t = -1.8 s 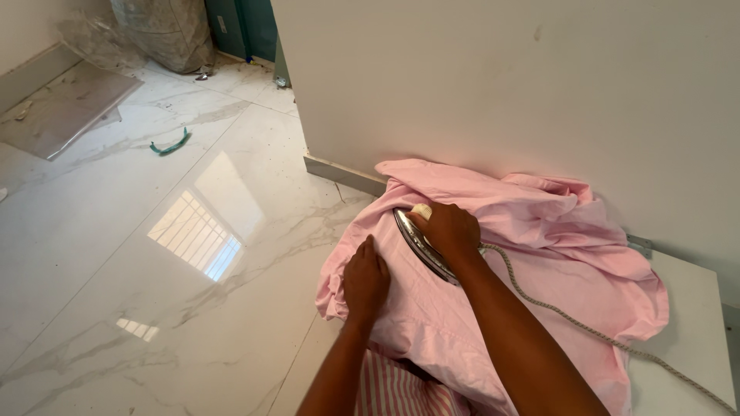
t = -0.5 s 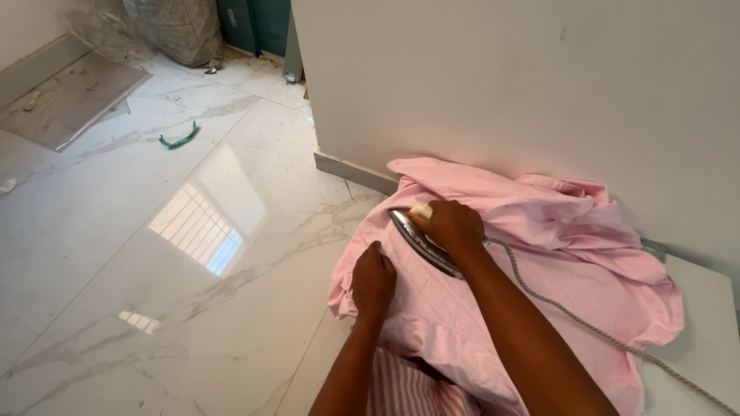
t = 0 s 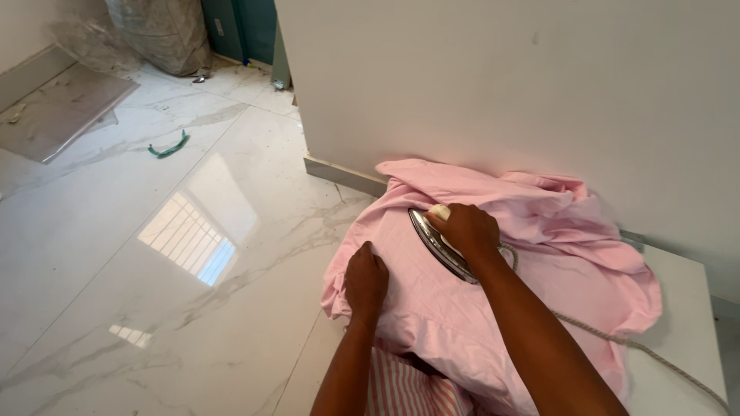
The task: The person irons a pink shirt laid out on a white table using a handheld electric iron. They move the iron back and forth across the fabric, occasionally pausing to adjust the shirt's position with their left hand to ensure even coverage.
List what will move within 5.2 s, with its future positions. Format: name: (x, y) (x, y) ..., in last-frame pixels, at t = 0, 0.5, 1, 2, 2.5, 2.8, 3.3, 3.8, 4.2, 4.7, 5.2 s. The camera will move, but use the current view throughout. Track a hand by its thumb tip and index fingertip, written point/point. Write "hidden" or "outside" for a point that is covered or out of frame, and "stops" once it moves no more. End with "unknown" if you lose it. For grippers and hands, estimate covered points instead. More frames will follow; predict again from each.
cream and chrome electric iron: (445, 244) (481, 262) (530, 286) (628, 338) (620, 344) (626, 351) (599, 342) (462, 293) (444, 267) (510, 283) (605, 328)
left hand: (374, 257)/(368, 246) (377, 258)/(371, 248) (379, 261)/(373, 250) (379, 270)/(372, 257) (376, 268)/(368, 254) (378, 271)/(369, 257) (377, 272)/(368, 256) (378, 274)/(368, 260) (376, 274)/(366, 261) stops
right hand: (427, 216)/(449, 221) (465, 235)/(487, 240) (515, 257)/(537, 263) (617, 302)/(641, 318) (610, 309)/(628, 320) (611, 316)/(629, 326) (578, 314)/(575, 312) (439, 273)/(460, 271) (425, 242)/(443, 245) (496, 258)/(513, 261) (594, 292)/(614, 301)

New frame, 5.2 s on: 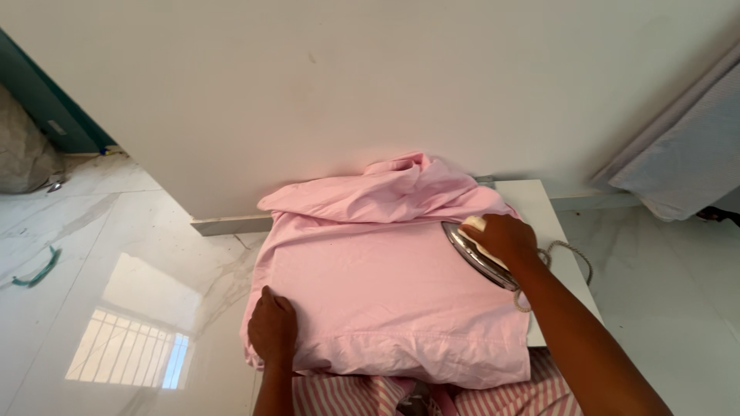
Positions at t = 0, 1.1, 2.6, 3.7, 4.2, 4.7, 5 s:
cream and chrome electric iron: (483, 253) (519, 264) (370, 282) (392, 263) (445, 265) (494, 265) (507, 266)
right hand: (463, 229)/(484, 228) (497, 236)/(518, 235) (343, 275)/(354, 267) (369, 246)/(379, 242) (426, 245)/(430, 240) (473, 241)/(493, 237) (486, 240)/(508, 242)

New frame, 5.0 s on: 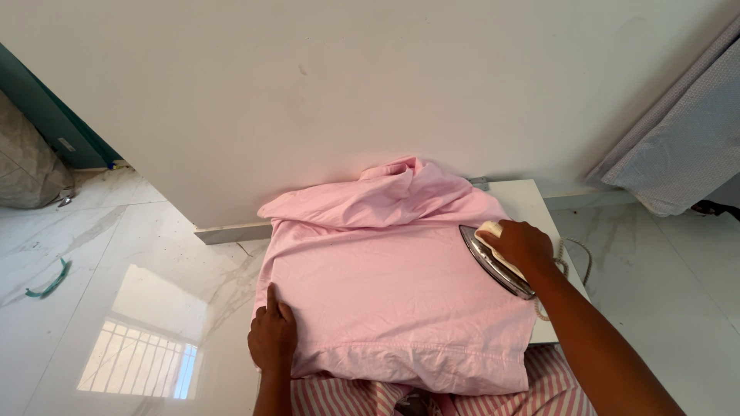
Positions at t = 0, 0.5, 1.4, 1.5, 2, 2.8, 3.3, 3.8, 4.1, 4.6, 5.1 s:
cream and chrome electric iron: (499, 259) (513, 263) (373, 282) (390, 277) (487, 268) (529, 281) (499, 277) (340, 299) (364, 285) (429, 270) (475, 267)
left hand: (281, 304)/(271, 287) (282, 304)/(271, 287) (281, 305)/(269, 288) (282, 306)/(269, 288) (279, 306)/(268, 289) (279, 316)/(267, 297) (289, 308)/(271, 287) (298, 298)/(286, 277) stops
right hand: (478, 235)/(500, 236) (490, 236)/(512, 238) (349, 266)/(369, 260) (368, 259)/(383, 256) (468, 244)/(477, 240) (511, 249)/(531, 256) (479, 256)/(480, 252) (314, 288)/(335, 278) (340, 270)/(361, 264) (408, 250)/(431, 248) (457, 241)/(469, 242)

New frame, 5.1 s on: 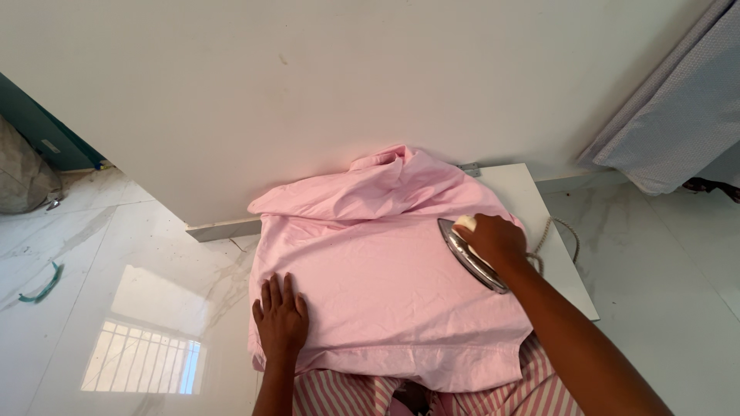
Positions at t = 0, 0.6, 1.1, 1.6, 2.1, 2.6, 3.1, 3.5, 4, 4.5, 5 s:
cream and chrome electric iron: (474, 253) (503, 274) (437, 284) (398, 283) (396, 276) (336, 279) (388, 255) (413, 248) (445, 246) (472, 246) (488, 248)
pink shirt: (392, 273) (394, 276) (394, 275) (395, 264) (396, 257) (393, 268) stops
left hand: (298, 295)/(285, 274) (301, 317)/(287, 293) (332, 281)/(325, 256) (351, 235)/(350, 225) (307, 270)/(303, 249) (299, 273)/(286, 255) stops
right hand: (456, 228)/(467, 228) (483, 248)/(500, 250) (414, 268)/(428, 264) (377, 271)/(398, 268) (373, 264)/(393, 259) (311, 269)/(330, 258) (366, 235)/(383, 234) (394, 228)/(413, 226) (428, 223)/(449, 222) (456, 220)/(479, 222) (472, 220)/(489, 223)

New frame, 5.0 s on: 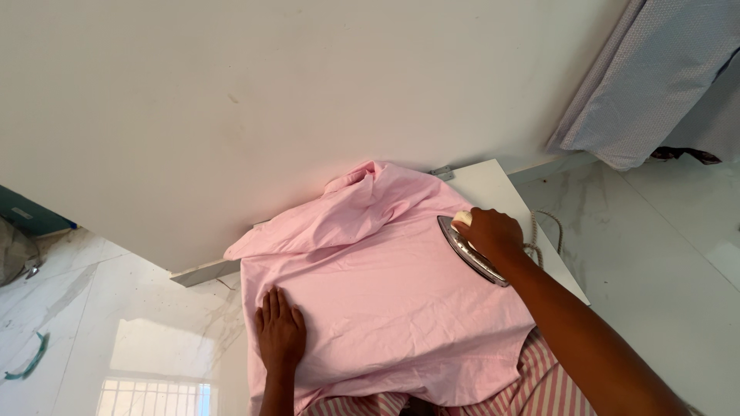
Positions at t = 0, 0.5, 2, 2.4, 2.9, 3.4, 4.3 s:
cream and chrome electric iron: (474, 248) (487, 251) (401, 261) (445, 259) stops
pink shirt: (382, 289) (382, 289) (382, 289) (382, 289) (380, 274) (386, 261) (385, 269)
left hand: (293, 307)/(277, 289) (294, 309)/(278, 290) (304, 308)/(287, 288) (305, 308)/(287, 289) (309, 311)/(292, 289) (310, 305)/(294, 284) (309, 302)/(295, 281)
right hand: (454, 223)/(471, 223) (467, 226)/(475, 228) (374, 245)/(385, 240) (420, 219)/(429, 224) (448, 196)/(448, 198) (443, 165)/(441, 160) (477, 170)/(492, 165)

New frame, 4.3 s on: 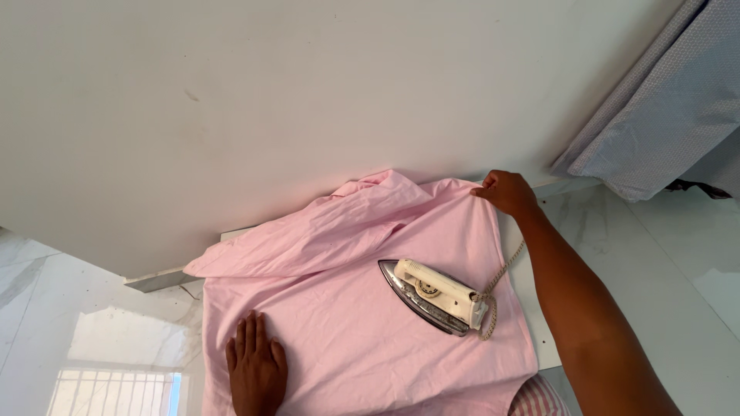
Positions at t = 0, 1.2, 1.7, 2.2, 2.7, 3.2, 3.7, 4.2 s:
cream and chrome electric iron: (431, 296) (431, 296) (431, 296) (423, 297) (426, 289) (462, 266) (468, 266) (483, 275)
pink shirt: (363, 300) (359, 312) (358, 316) (348, 335) stops
left hand: (273, 339)/(257, 314) (269, 341)/(253, 315) (269, 344)/(253, 318) (267, 345)/(250, 319) (265, 347)/(248, 320) (266, 347)/(249, 320) (265, 346)/(249, 321) (267, 357)/(250, 331)
right hand: (471, 194)/(488, 189) (483, 250)/(500, 249) (497, 267)/(518, 261) (399, 285)/(423, 268) (397, 261)/(421, 263) (438, 234)/(464, 239) (447, 230)/(471, 238) (461, 239)/(484, 245)

